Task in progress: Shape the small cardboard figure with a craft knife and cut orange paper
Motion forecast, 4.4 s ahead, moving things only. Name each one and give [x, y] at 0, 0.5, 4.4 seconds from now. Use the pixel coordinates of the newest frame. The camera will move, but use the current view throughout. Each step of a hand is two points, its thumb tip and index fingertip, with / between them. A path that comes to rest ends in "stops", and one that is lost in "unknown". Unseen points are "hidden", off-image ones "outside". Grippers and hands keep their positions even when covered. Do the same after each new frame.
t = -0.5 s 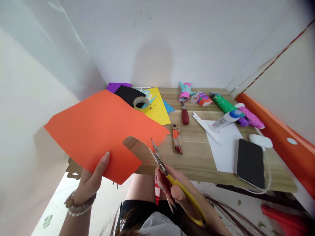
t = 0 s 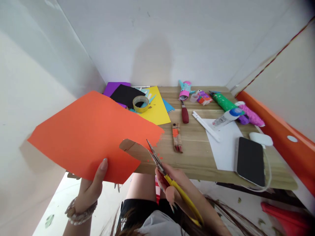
orange paper sheet: [93, 134] [87, 134] [4, 140]
yellow and red handled scissors: hidden [166, 181] [173, 158]
left hand: [104, 158]/[96, 145] [101, 154]/[100, 149] [103, 141]/[103, 124]

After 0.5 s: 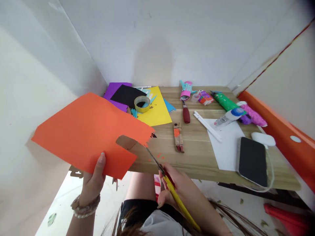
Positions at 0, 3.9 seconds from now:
orange paper sheet: [90, 133] [12, 138]
yellow and red handled scissors: [167, 180] [174, 158]
left hand: [104, 154]/[103, 148] [105, 140]/[105, 124]
right hand: [152, 191]/[162, 181] [161, 158]/[167, 155]

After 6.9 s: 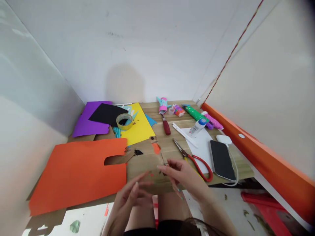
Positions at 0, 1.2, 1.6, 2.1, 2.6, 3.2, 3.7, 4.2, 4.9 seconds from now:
small cardboard figure: [158, 153] [124, 173] [121, 172] [103, 171] [100, 169] [116, 167] [111, 167] [111, 167] [123, 170]
craft knife with dark red handle: [166, 126] hidden [191, 155] [154, 164] [138, 154] [169, 165] [149, 165] [147, 155] [172, 164]
left hand: [139, 184]/[148, 182] [123, 180]/[129, 165] [119, 178]/[123, 160] [98, 175]/[103, 160] [96, 176]/[103, 164] [115, 171]/[115, 156] [108, 171]/[112, 164] [109, 171]/[113, 163] [121, 175]/[124, 158]

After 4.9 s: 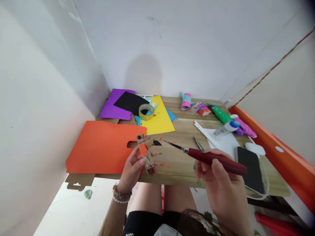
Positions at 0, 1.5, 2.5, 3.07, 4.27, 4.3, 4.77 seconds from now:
craft knife with dark red handle: [207, 158] [192, 167] [208, 170] [190, 161] [200, 191] [199, 191] [193, 188]
right hand: [211, 157]/[208, 153] [184, 163]/[185, 162] [196, 162]/[196, 160] [180, 156]/[184, 164] [188, 181]/[186, 176] [187, 181]/[185, 176] [183, 177]/[182, 174]

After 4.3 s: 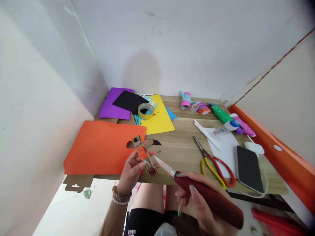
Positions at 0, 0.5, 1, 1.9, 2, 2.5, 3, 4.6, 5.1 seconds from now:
craft knife with dark red handle: [202, 193] [196, 190] [193, 189] [189, 181] [189, 181] [189, 181] [192, 183] hidden hidden
left hand: [145, 163]/[148, 146] [145, 163]/[149, 149] [143, 166]/[147, 150] [141, 162]/[146, 151] [141, 162]/[147, 151] [141, 162]/[148, 151] [141, 163]/[148, 151] [141, 162]/[152, 157] [140, 162]/[151, 158]
right hand: [189, 183]/[187, 177] [185, 180]/[184, 176] [186, 178]/[185, 176] [185, 173]/[180, 171] [184, 173]/[180, 170] [185, 172]/[180, 170] [187, 173]/[184, 172] unknown

